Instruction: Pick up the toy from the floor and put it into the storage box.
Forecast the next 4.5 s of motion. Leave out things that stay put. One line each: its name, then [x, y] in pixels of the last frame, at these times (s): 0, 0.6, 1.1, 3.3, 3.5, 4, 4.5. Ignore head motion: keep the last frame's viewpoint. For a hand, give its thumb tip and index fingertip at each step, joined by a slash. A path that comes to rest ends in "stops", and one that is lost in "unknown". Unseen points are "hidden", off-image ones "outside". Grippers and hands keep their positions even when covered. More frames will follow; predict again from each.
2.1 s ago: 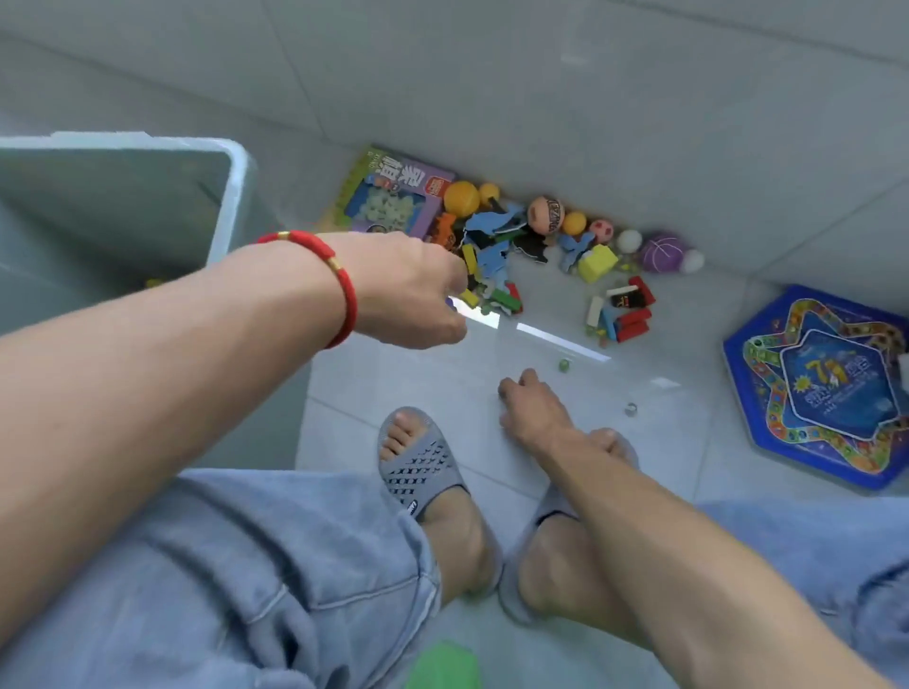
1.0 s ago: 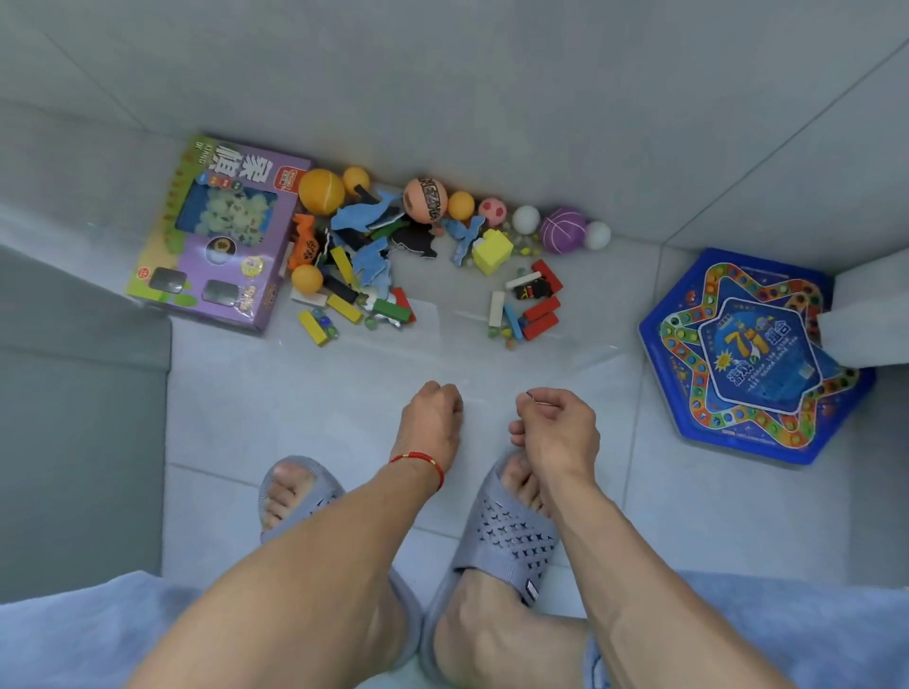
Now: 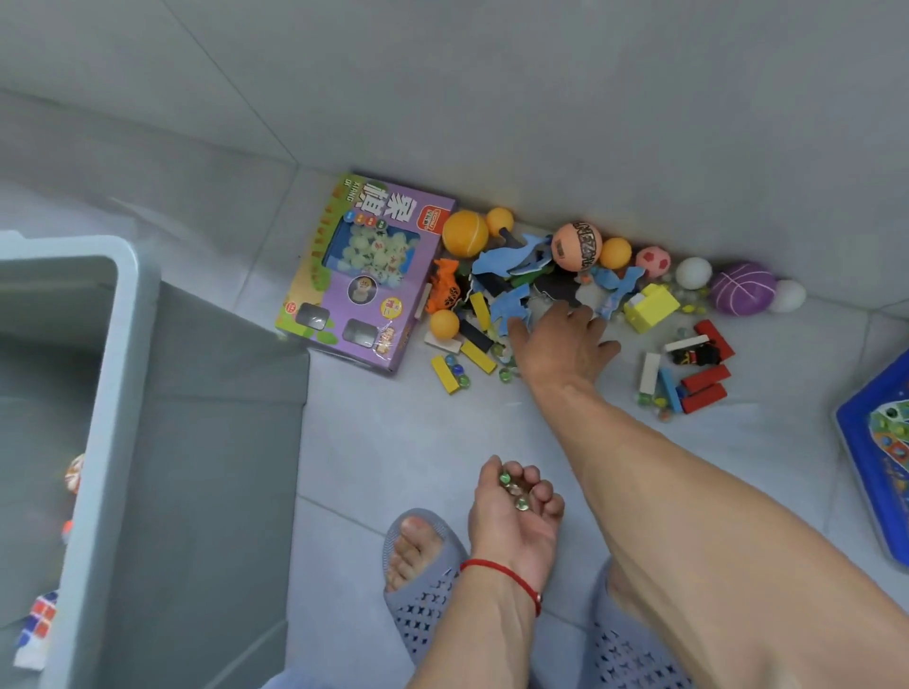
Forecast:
blue animal puzzle pieces: [511, 305] [545, 298] [494, 476] hidden hidden hidden hidden
orange ping-pong ball: [445, 324] [445, 324] [445, 324] [456, 324] [422, 324] outside hidden
orange plastic toy figure: [445, 286] [445, 286] [445, 286] [449, 278] [461, 246] [32, 410] [64, 536]
left hand: [508, 460]/[519, 473] [494, 450]/[511, 461] [449, 467]/[486, 448] [452, 335]/[446, 309] [437, 328]/[417, 308] outside [419, 322]/[415, 277]
right hand: [518, 317]/[556, 319] [539, 308]/[564, 310] [508, 481]/[516, 451] [453, 296]/[447, 271] [467, 273]/[457, 239] outside [609, 279]/[617, 274]

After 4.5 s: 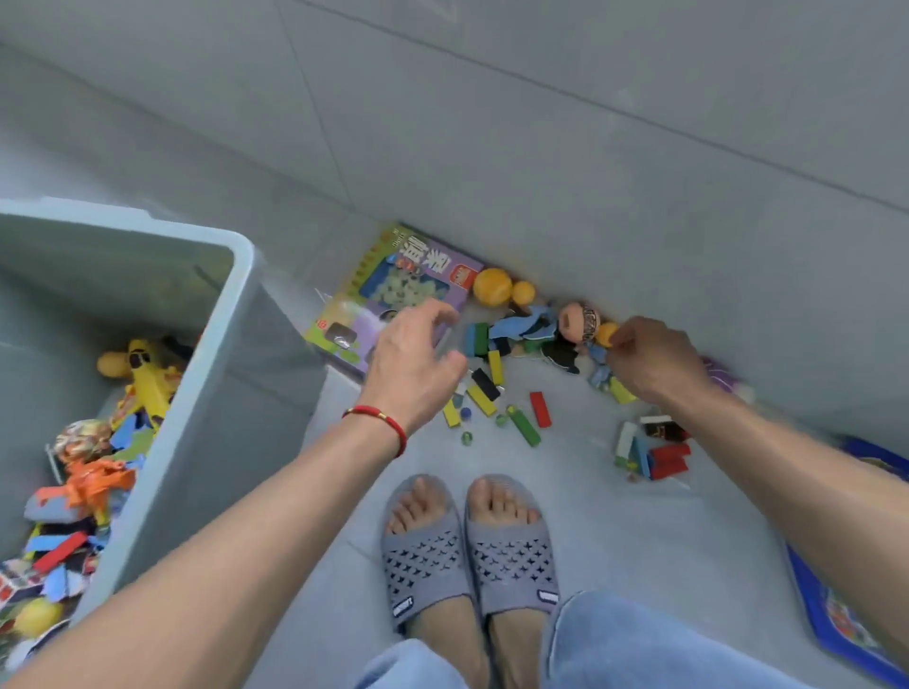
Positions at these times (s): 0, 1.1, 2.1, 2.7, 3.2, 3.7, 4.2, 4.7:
yellow mini basketball: [493, 287] [323, 346] [35, 549] stops
peach ball with black pattern: [578, 322] [499, 310] hidden hidden hidden hidden hidden hidden
green glass marble: [466, 438] [466, 438] [466, 438] [476, 458] [463, 473] hidden hidden hidden
green domino block: [524, 426] [524, 426] [524, 426] [526, 430] [528, 432] [431, 484] [419, 477] [365, 503]
red domino block: [540, 409] [540, 409] [540, 409] [540, 409] [540, 431] [443, 471] [434, 465] [379, 490]
left hand: [453, 352]/[455, 315] [341, 362]/[273, 335] [422, 473]/[436, 455] [464, 423]/[496, 446] [458, 440]/[488, 457] [433, 446]/[456, 455] [433, 439]/[443, 444] [378, 461]/[392, 465]
right hand: [603, 350]/[609, 348] [494, 273]/[480, 303] [502, 486]/[488, 462] [490, 442]/[490, 429] [520, 438]/[534, 419] [501, 424]/[505, 416] [446, 409]/[450, 408] [448, 413]/[455, 383]

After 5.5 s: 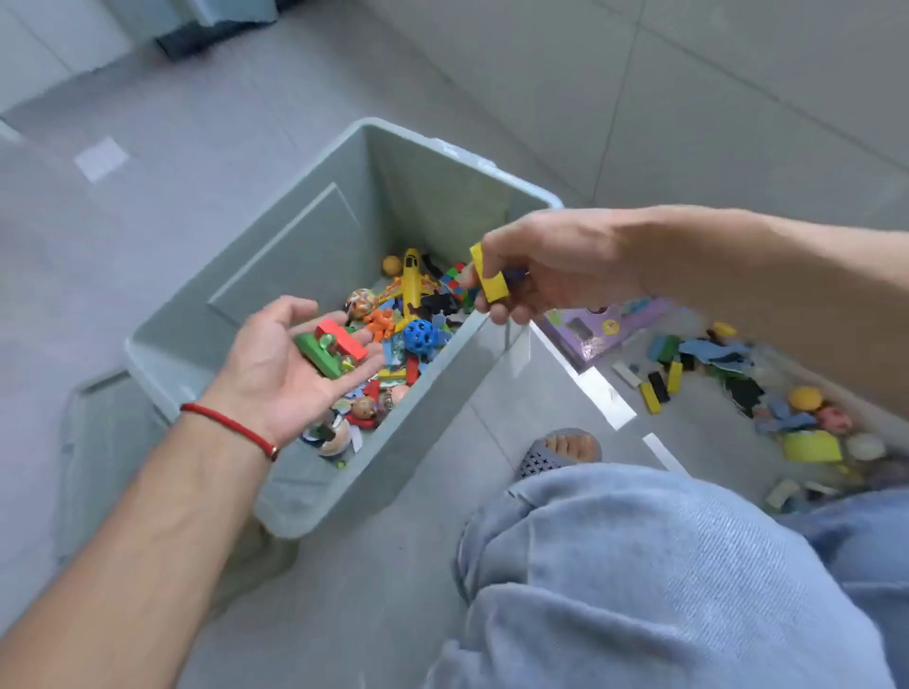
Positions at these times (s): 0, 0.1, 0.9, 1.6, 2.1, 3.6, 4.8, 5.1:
green domino block: [318, 355] [265, 362] hidden hidden hidden hidden hidden hidden
red domino block: [342, 340] [288, 355] hidden hidden hidden hidden hidden hidden
yellow domino block: [489, 273] [413, 289] hidden hidden hidden hidden hidden hidden
blue domino block: [795, 516] [795, 516] [795, 516] [795, 516] [756, 515] [749, 507] [748, 491] [650, 338]
bunch of white, black and red blocks: [829, 503] [829, 503] [829, 503] [829, 503] [829, 503] [829, 503] [875, 512] [745, 436]
left hand: [326, 312]/[351, 320] [264, 316]/[283, 329] outside [749, 508]/[733, 512] [763, 524]/[764, 512] [764, 501]/[786, 521] [764, 473]/[767, 493] [643, 306]/[669, 324]
right hand: [483, 275]/[470, 286] [409, 274]/[414, 288] outside [774, 524]/[806, 517] [767, 546]/[764, 527] [842, 545]/[845, 545] [883, 499]/[864, 506] [746, 409]/[719, 399]

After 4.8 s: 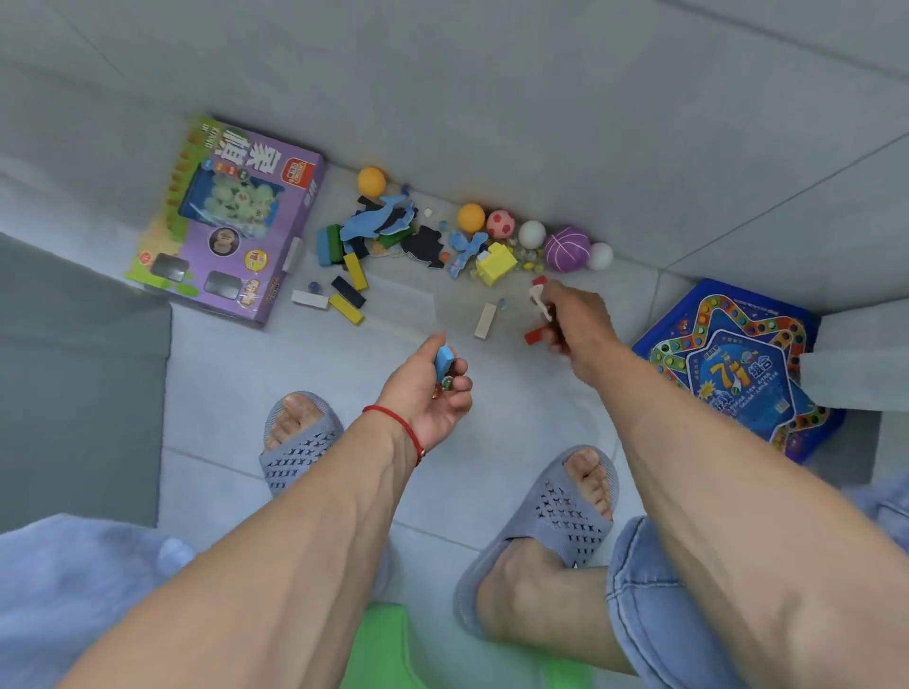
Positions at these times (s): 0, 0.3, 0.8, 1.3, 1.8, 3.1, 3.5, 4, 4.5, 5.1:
blue domino block: [445, 362] [192, 303] hidden hidden hidden hidden hidden hidden hidden hidden
bunch of white, black and red blocks: [545, 305] [354, 352] hidden hidden hidden hidden hidden hidden hidden hidden
white domino block: [486, 320] [486, 320] [486, 320] [486, 320] hidden [334, 374] [161, 389] hidden hidden hidden
red domino block: [537, 335] [537, 335] [537, 335] [537, 335] [557, 327] hidden [465, 348] outside hidden hidden
red domino block: [549, 296] [549, 296] [549, 296] [549, 296] [549, 296] hidden [462, 327] outside hidden hidden
lime-yellow cube: [496, 263] [496, 263] [496, 263] [496, 263] [496, 263] [497, 262] [420, 289] outside hidden hidden
left hand: [447, 336]/[451, 359] [120, 278]/[151, 289] outside [477, 358]/[467, 332] [521, 313]/[495, 293] [329, 345]/[328, 347] [136, 359]/[136, 367] unknown
right hand: [545, 290]/[538, 305] [330, 325]/[307, 327] outside [563, 367]/[541, 345] [549, 327]/[559, 329] [490, 273]/[519, 245] [423, 278]/[438, 306] outside [571, 177]/[585, 184] [601, 314]/[579, 253]

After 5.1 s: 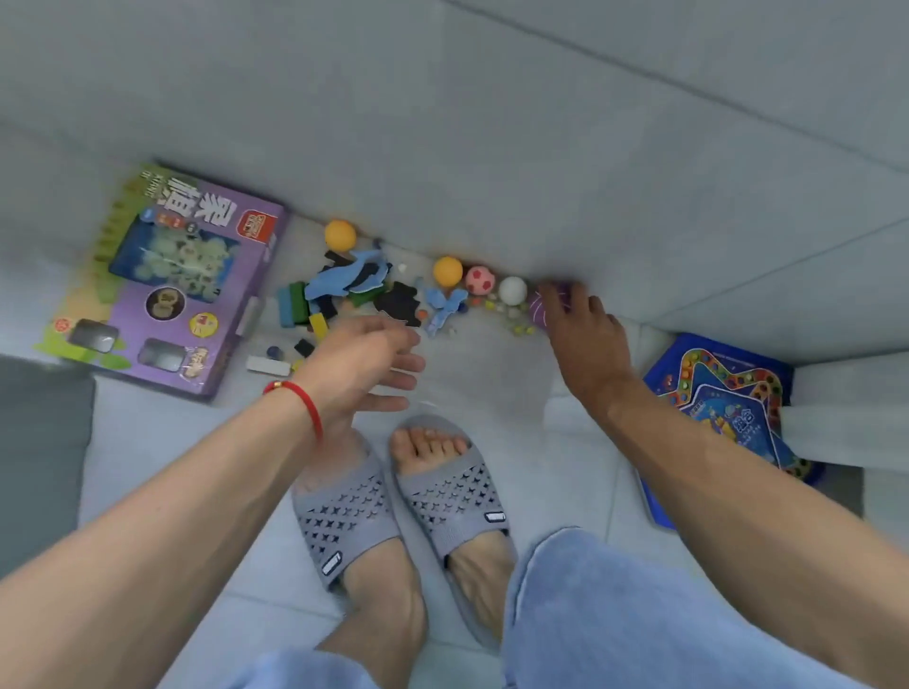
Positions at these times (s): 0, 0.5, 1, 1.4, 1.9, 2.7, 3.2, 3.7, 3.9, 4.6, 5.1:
purple mini basketball: [544, 305] [442, 397] [440, 404] [428, 409] outside hidden hidden hidden hidden hidden hidden
white domino block: [268, 367] [268, 367] [268, 367] [268, 367] [268, 367] [268, 367] [268, 367] [285, 380] [291, 386] [128, 517] outside
yellow and black domino blocks: [309, 366] [309, 366] [309, 366] [309, 366] [309, 366] [309, 366] [309, 366] [304, 365] [321, 372] [308, 410] outside
left hand: [412, 335]/[420, 341] [473, 377]/[465, 372] [472, 388]/[459, 381] [453, 384]/[447, 384] outside unknown
right hand: [585, 368]/[560, 304] [552, 347]/[565, 315] [504, 330]/[521, 312] [495, 330]/[499, 323] [390, 288]/[356, 295] unknown

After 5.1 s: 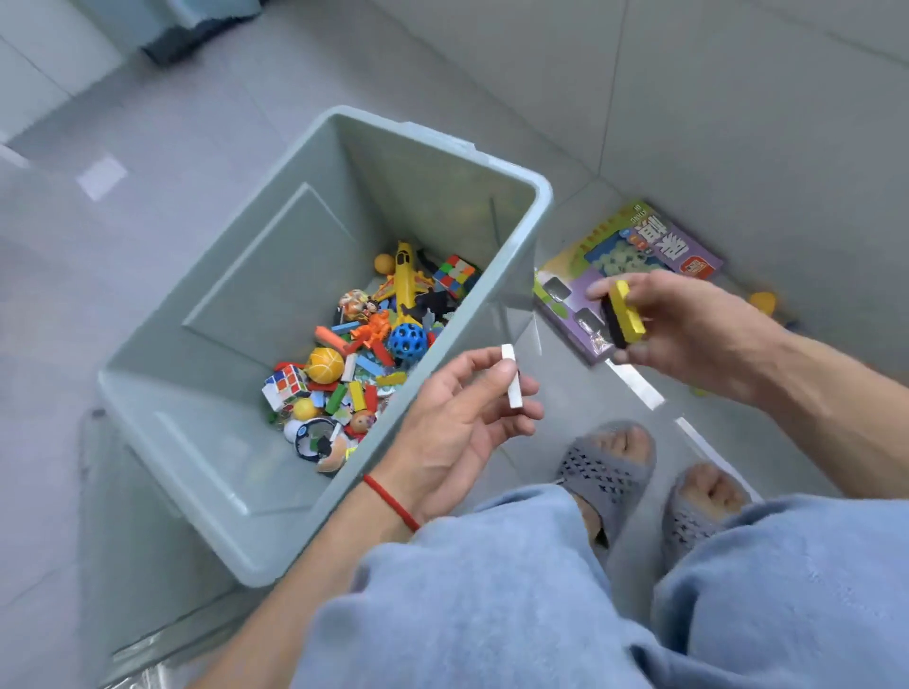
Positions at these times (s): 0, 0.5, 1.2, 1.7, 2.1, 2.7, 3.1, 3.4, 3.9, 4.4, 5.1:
blue dolphin puzzle pieces: [749, 340] [749, 340] [749, 340] [736, 338] [741, 331] [682, 305] [354, 340] hidden hidden hidden hidden
yellow domino block: [702, 370] [702, 370] [740, 350] [769, 336] [738, 340] [747, 342] stops
left hand: [511, 365]/[512, 358] [283, 369]/[295, 363] [650, 371]/[658, 353] [666, 369]/[674, 342] [684, 363]/[686, 325] [699, 268]/[687, 280] [326, 322]/[329, 319] [234, 335]/[196, 303] [771, 175]/[756, 172] [690, 380]/[692, 367] [751, 432]/[768, 428]
right hand: [616, 299]/[582, 298] [592, 327]/[589, 337] [699, 391]/[713, 368] [760, 354]/[774, 331] [760, 341]/[761, 326] [667, 276]/[683, 309] [396, 234]/[431, 264] [395, 172]/[406, 245] [895, 101]/[843, 183] [855, 449]/[860, 433] [811, 430]/[844, 414]

